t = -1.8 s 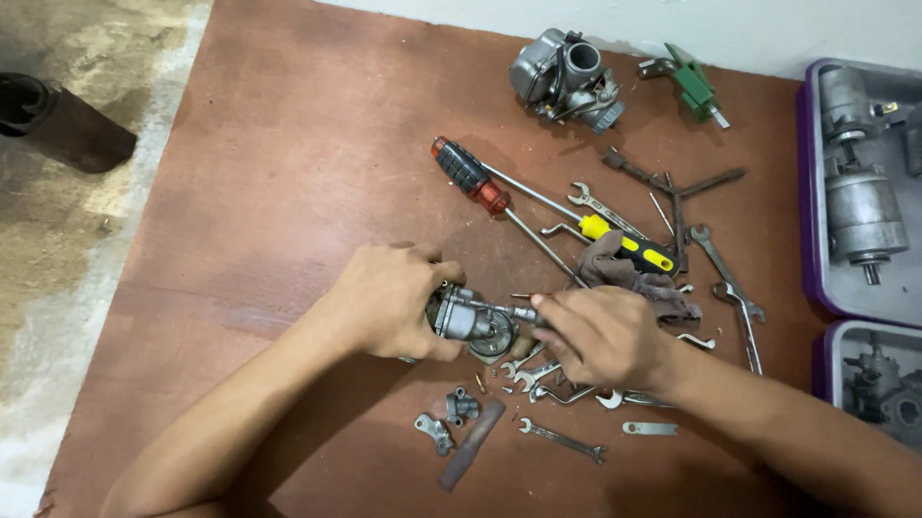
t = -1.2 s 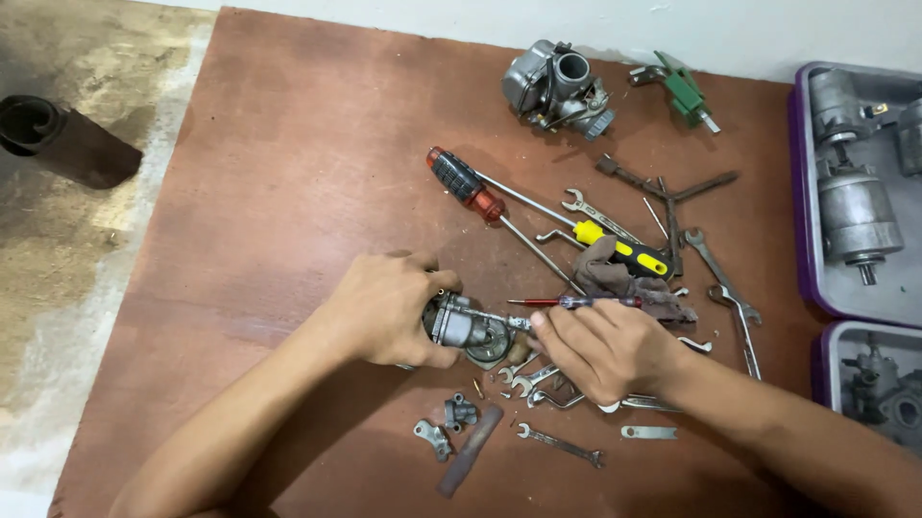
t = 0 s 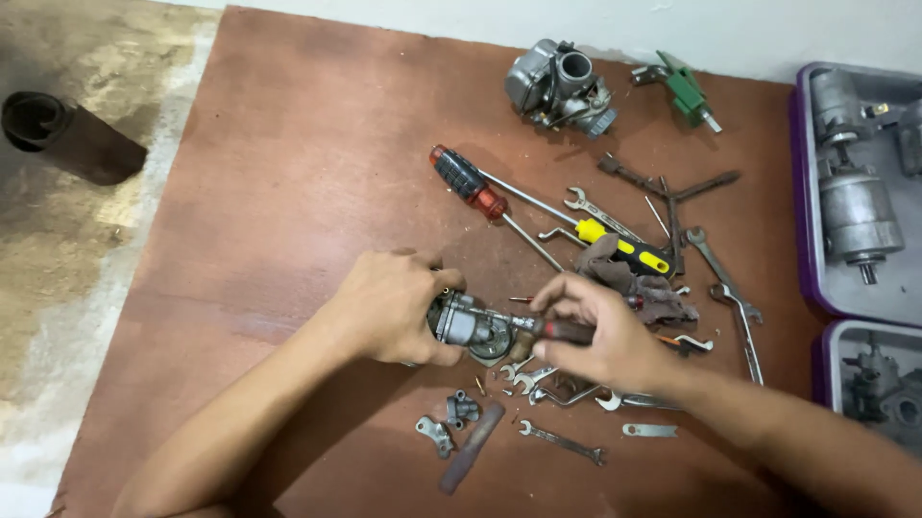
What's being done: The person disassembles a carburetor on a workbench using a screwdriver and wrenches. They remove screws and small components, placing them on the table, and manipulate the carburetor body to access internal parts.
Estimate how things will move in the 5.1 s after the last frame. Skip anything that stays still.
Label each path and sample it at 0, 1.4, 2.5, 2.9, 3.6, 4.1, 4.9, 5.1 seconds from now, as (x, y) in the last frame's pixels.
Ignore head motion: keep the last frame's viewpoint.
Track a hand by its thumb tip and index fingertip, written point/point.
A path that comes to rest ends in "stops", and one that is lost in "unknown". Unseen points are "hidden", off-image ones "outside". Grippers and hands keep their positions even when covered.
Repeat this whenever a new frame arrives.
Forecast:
right hand: (536, 360)/(535, 313) (540, 296)/(540, 313) (538, 332)/(529, 320) (534, 323)/(512, 311) (545, 307)/(521, 301) (541, 322)/(531, 304) (541, 329)/(531, 305) (539, 315)/(532, 327)

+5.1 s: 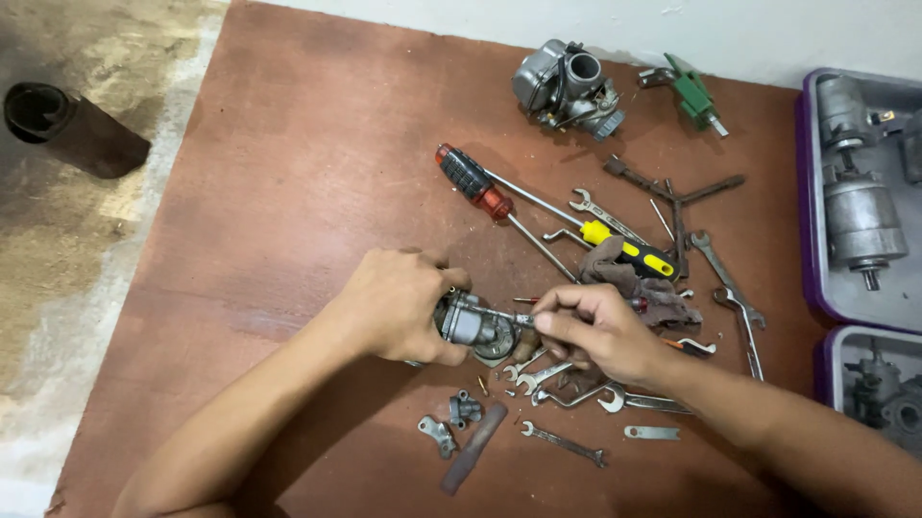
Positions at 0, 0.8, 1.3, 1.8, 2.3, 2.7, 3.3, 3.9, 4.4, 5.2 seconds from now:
right hand: (541, 318)/(533, 330) (542, 329)/(543, 321) (545, 317)/(545, 333) (549, 325)/(540, 305) (541, 339)/(546, 313) (540, 324)/(540, 322) (530, 339)/(535, 326) (542, 331)/(543, 309) (545, 336)/(555, 305) (540, 332)/(545, 313)

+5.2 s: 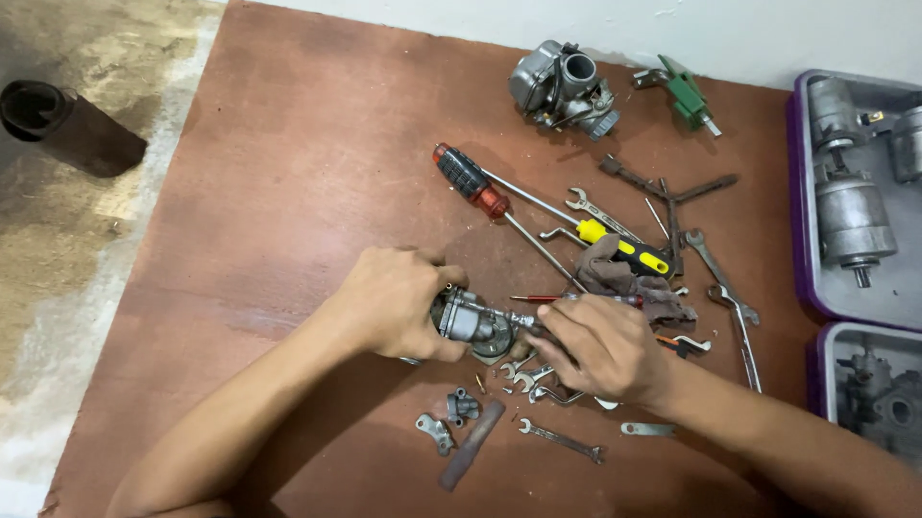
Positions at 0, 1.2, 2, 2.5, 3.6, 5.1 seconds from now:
brown-handled screwdriver: (539, 327) (533, 324) (533, 320) (519, 318) (532, 328) (533, 328)
right hand: (536, 332)/(541, 314) (538, 331)/(536, 311) (536, 322)/(530, 329) (543, 338)/(522, 312) (533, 338)/(528, 321) (526, 336)/(515, 316)

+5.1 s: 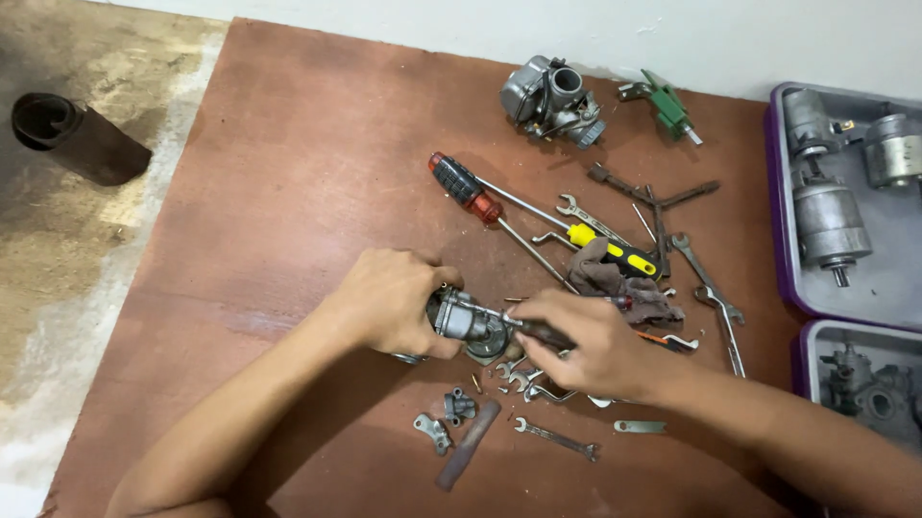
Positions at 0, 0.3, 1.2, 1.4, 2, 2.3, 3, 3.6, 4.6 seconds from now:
grey metal carburetor body: (454, 315) (453, 318) (455, 316) (457, 318) (460, 320) (461, 320) (433, 304) (435, 307) (436, 286)
brown-handled screwdriver: (527, 327) (514, 318) (513, 315) (511, 316) (523, 320) (540, 319) (503, 304) hidden hidden
left hand: (449, 351)/(448, 296) (434, 354)/(446, 288) (447, 349)/(455, 289) (446, 349)/(455, 291) (442, 349)/(452, 294) (444, 349)/(453, 294) (432, 350)/(443, 287) (425, 354)/(442, 288) (416, 332)/(466, 223)
right hand: (521, 335)/(510, 315) (530, 334)/(505, 313) (525, 338)/(508, 313) (530, 339)/(511, 317) (523, 330)/(508, 320) (524, 326)/(517, 316) (511, 319)/(501, 295) (475, 349)/(471, 293) (465, 322)/(452, 298)

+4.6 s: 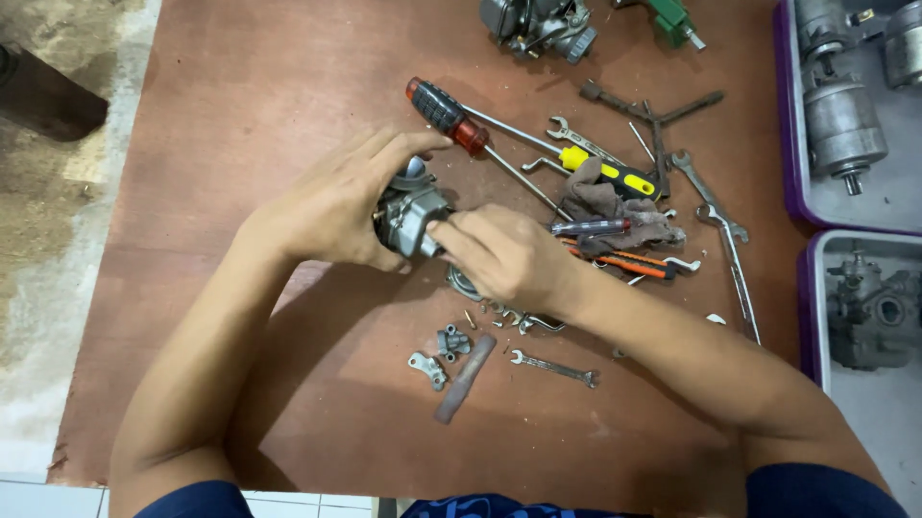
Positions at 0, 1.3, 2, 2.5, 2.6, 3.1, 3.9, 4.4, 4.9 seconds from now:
grey metal carburetor body: (412, 214) (407, 252) (396, 239) (395, 236) (397, 236) (393, 246) (393, 245) (397, 252) (401, 268)
left hand: (398, 267)/(441, 146) (385, 299)/(409, 221) (337, 296)/(423, 167) (344, 286)/(403, 193) (340, 281)/(401, 195) (339, 287)/(394, 207) (330, 282)/(408, 181) (354, 310)/(417, 184) (352, 324)/(422, 188)
right hand: (443, 248)/(427, 224) (434, 294)/(445, 262) (442, 274)/(440, 245) (452, 259)/(449, 221) (456, 262)/(450, 219) (429, 272)/(449, 235) (424, 273)/(445, 246) (426, 280)/(435, 237) (413, 309)/(433, 249)

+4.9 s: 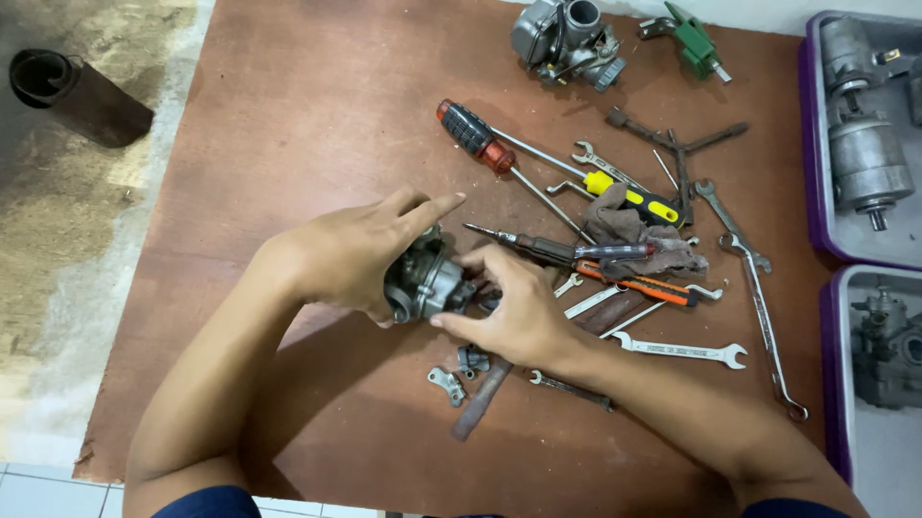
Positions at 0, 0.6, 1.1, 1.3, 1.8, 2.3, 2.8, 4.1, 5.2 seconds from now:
grey metal carburetor body: (424, 281) (423, 288) (423, 287) (419, 288) (416, 270) (422, 263) (419, 269) (417, 247) (398, 261)
left hand: (373, 333)/(448, 203) (374, 333)/(447, 234) (377, 334)/(441, 232) (370, 334)/(437, 238) (351, 326)/(436, 198) (350, 315)/(425, 227) (347, 309)/(409, 248) (350, 275)/(391, 213) (343, 286)/(363, 241)
right hand: (433, 321)/(456, 263) (449, 333)/(459, 284) (433, 328)/(453, 283) (426, 344)/(454, 286) (437, 317)/(463, 275) (439, 307)/(456, 276) (433, 314)/(455, 289) (448, 297)/(452, 231) (435, 315)/(428, 274)

